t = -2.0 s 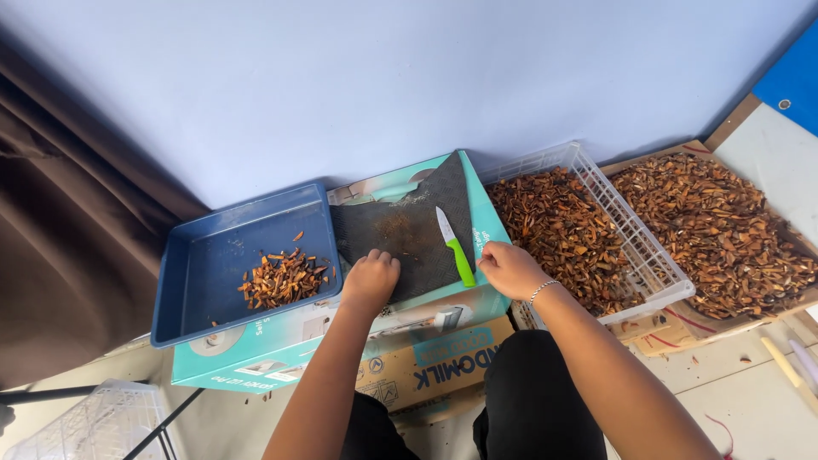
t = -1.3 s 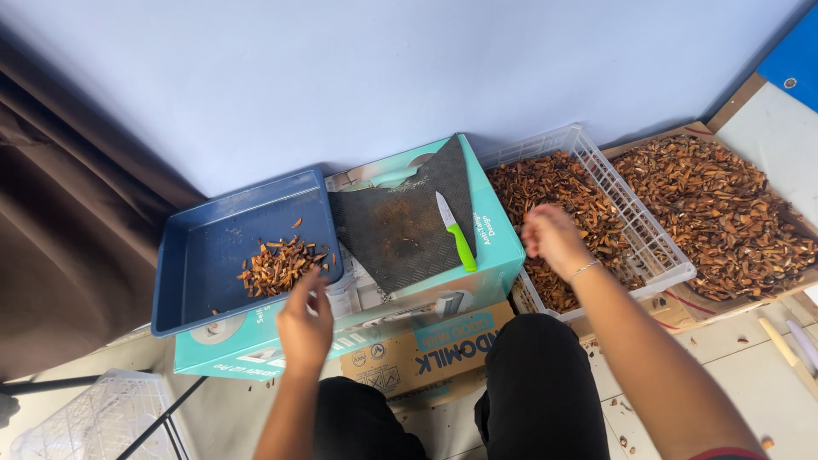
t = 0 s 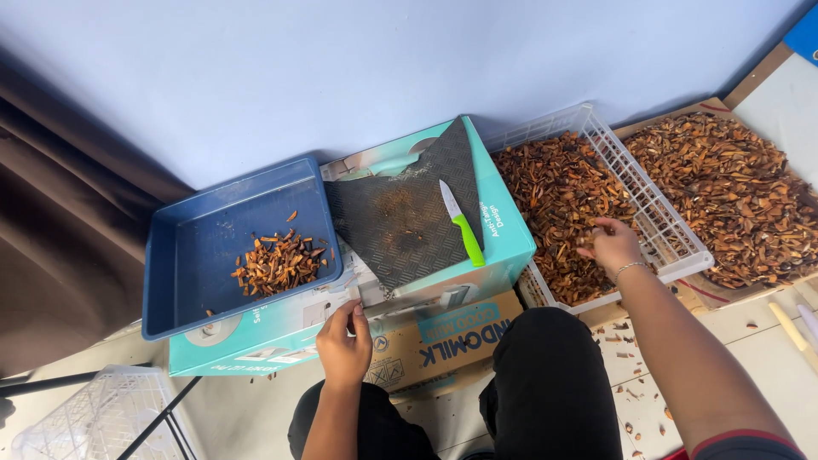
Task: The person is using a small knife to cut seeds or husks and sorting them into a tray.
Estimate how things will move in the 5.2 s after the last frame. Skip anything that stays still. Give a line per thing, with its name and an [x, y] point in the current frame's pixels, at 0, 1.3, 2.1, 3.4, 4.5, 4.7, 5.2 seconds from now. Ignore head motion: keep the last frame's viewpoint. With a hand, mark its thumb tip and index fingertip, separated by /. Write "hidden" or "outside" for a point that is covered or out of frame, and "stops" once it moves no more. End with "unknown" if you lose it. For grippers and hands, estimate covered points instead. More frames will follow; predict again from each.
orange-brown husk piece: hidden hidden hidden hidden [448, 235] [412, 244] [407, 247]
left hand: [357, 311]/[359, 303] [358, 310]/[360, 303] [358, 311]/[359, 304] [360, 312]/[361, 305] [364, 315]/[364, 323] [363, 319]/[363, 321] [400, 293]/[406, 289]
right hand: [597, 234]/[593, 223] [558, 292]/[566, 256] [573, 282]/[569, 266] [581, 261]/[580, 258] [450, 241]/[450, 235] [422, 242]/[422, 239] [457, 249]/[466, 226]

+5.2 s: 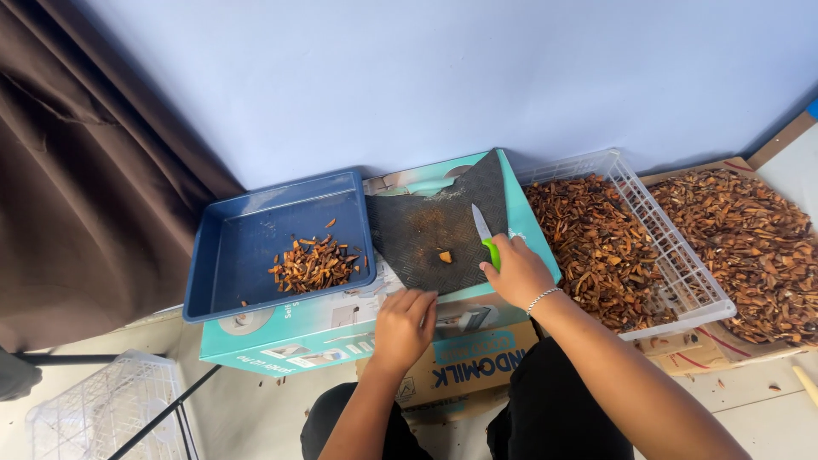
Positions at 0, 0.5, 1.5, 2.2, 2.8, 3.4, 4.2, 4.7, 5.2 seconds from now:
small green-handled knife: [489, 241] [493, 240] [465, 265] [459, 273] stops
left hand: [433, 299]/[439, 296] [447, 266]/[442, 259] [431, 267]/[427, 261] stops
right hand: [488, 264]/[497, 244] [503, 256]/[501, 251] [479, 282]/[465, 263] [475, 290]/[459, 272] [475, 295]/[460, 275] [471, 293]/[453, 272] [474, 294]/[459, 278] stops

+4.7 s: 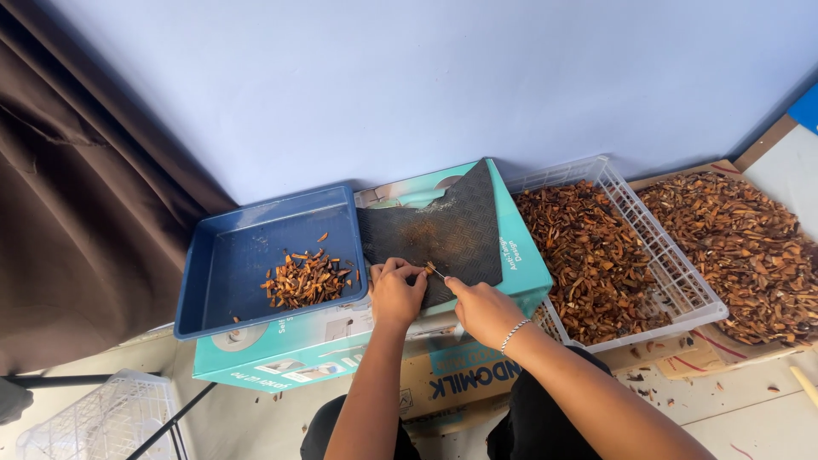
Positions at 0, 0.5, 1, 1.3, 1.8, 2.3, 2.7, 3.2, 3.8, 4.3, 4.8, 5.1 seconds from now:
small green-handled knife: [445, 279] [449, 280] [444, 279] [439, 279] [446, 281] [443, 283] [441, 279] [476, 248] [483, 250] stops
left hand: [423, 278]/[423, 275] [422, 277]/[422, 273] [422, 277]/[421, 276] [422, 278]/[421, 277] [421, 278]/[420, 277] [421, 278]/[420, 276] [423, 278]/[421, 277] [422, 278]/[422, 275] [424, 269]/[425, 265] [447, 263]/[445, 258] [441, 270]/[443, 267] [431, 265]/[433, 261]
right hand: [465, 298]/[451, 283] [463, 297]/[449, 286] [464, 300]/[451, 285] [458, 301]/[445, 283] [461, 300]/[447, 289] [460, 303]/[448, 288] [459, 301]/[446, 284] [488, 263]/[484, 250] [505, 256]/[505, 252] stops

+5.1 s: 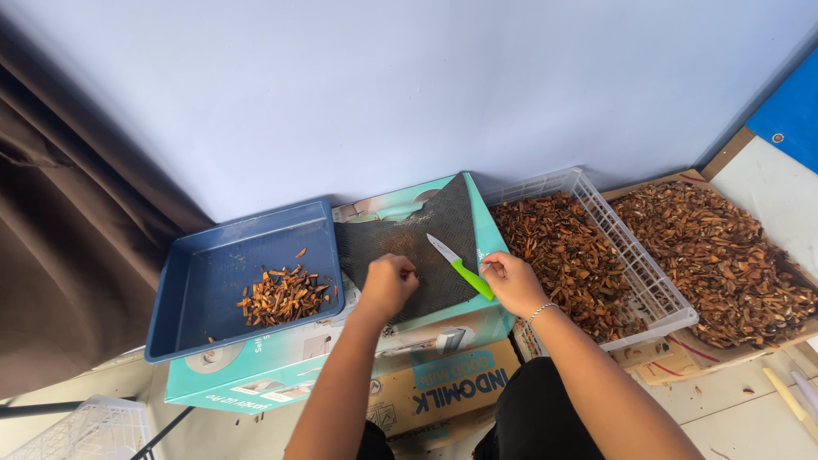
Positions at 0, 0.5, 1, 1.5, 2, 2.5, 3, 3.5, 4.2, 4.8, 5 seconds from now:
left hand: [409, 277]/[412, 273] [260, 299]/[260, 299] [400, 295]/[404, 282] [397, 291]/[398, 276] [391, 299]/[396, 280] [392, 301]/[397, 285] stops
right hand: [484, 271]/[481, 266] [483, 269]/[479, 265] [527, 261]/[520, 255] [566, 327]/[561, 318] [552, 330]/[553, 313] [558, 331]/[559, 318] [571, 314]/[570, 306] [584, 296]/[576, 288] [550, 303]/[553, 290] [551, 302]/[548, 293] [538, 308]/[537, 292]

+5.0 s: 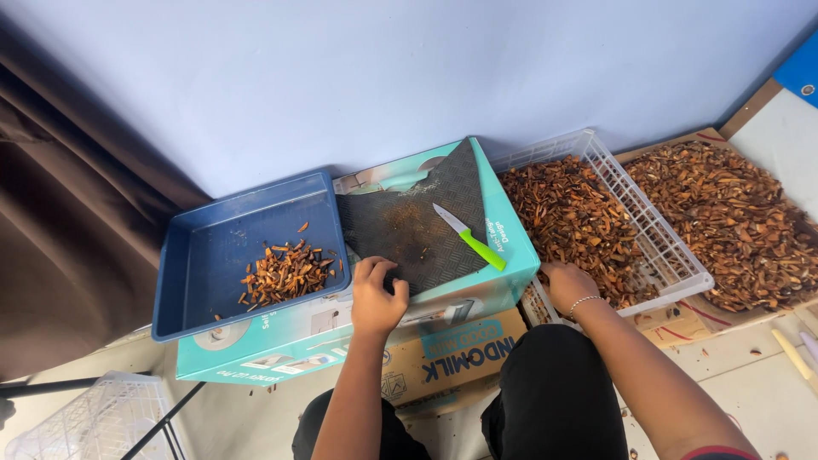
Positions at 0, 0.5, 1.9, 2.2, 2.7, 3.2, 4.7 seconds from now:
small green-handled knife: [467, 235] [467, 235] [467, 235] [467, 235] [467, 235] [457, 231] [436, 276]
reddish-brown husk piece: hidden hidden [478, 248] [406, 269] [405, 269] [401, 269] [411, 265]
left hand: [395, 283]/[397, 271] [395, 283]/[397, 272] [397, 281]/[399, 269] [398, 279]/[398, 266] [403, 279]/[404, 267] [403, 277]/[401, 269] [406, 267]/[403, 264]
right hand: [545, 285]/[543, 269] [557, 283]/[556, 280] [492, 244]/[482, 239] [413, 271]/[408, 271] [426, 259]/[425, 260] [448, 256]/[443, 253] [451, 306]/[437, 275]

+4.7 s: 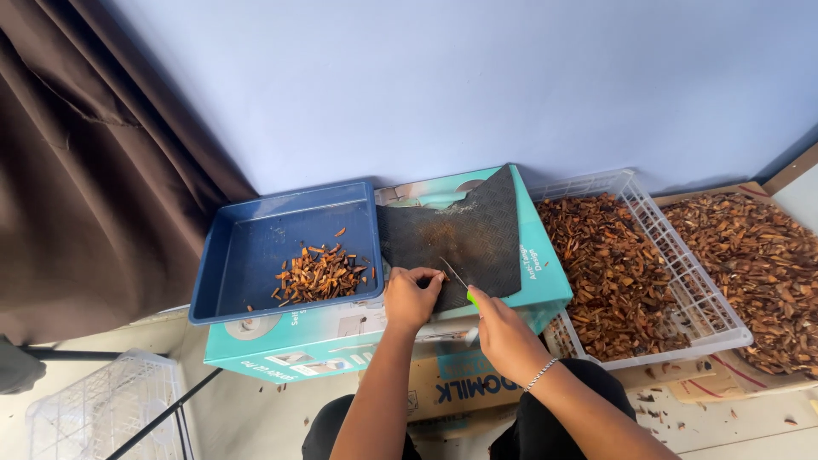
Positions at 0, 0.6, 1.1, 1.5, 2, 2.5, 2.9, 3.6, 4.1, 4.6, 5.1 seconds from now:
right hand: [482, 321]/[471, 289] [481, 327]/[471, 294] [475, 322]/[461, 295] [471, 324]/[463, 291] [482, 312]/[471, 294] [479, 318]/[468, 299] [485, 322]/[474, 307] [477, 326]/[469, 303] [476, 315]/[468, 299] [478, 323]/[468, 307] [479, 319]/[468, 297]

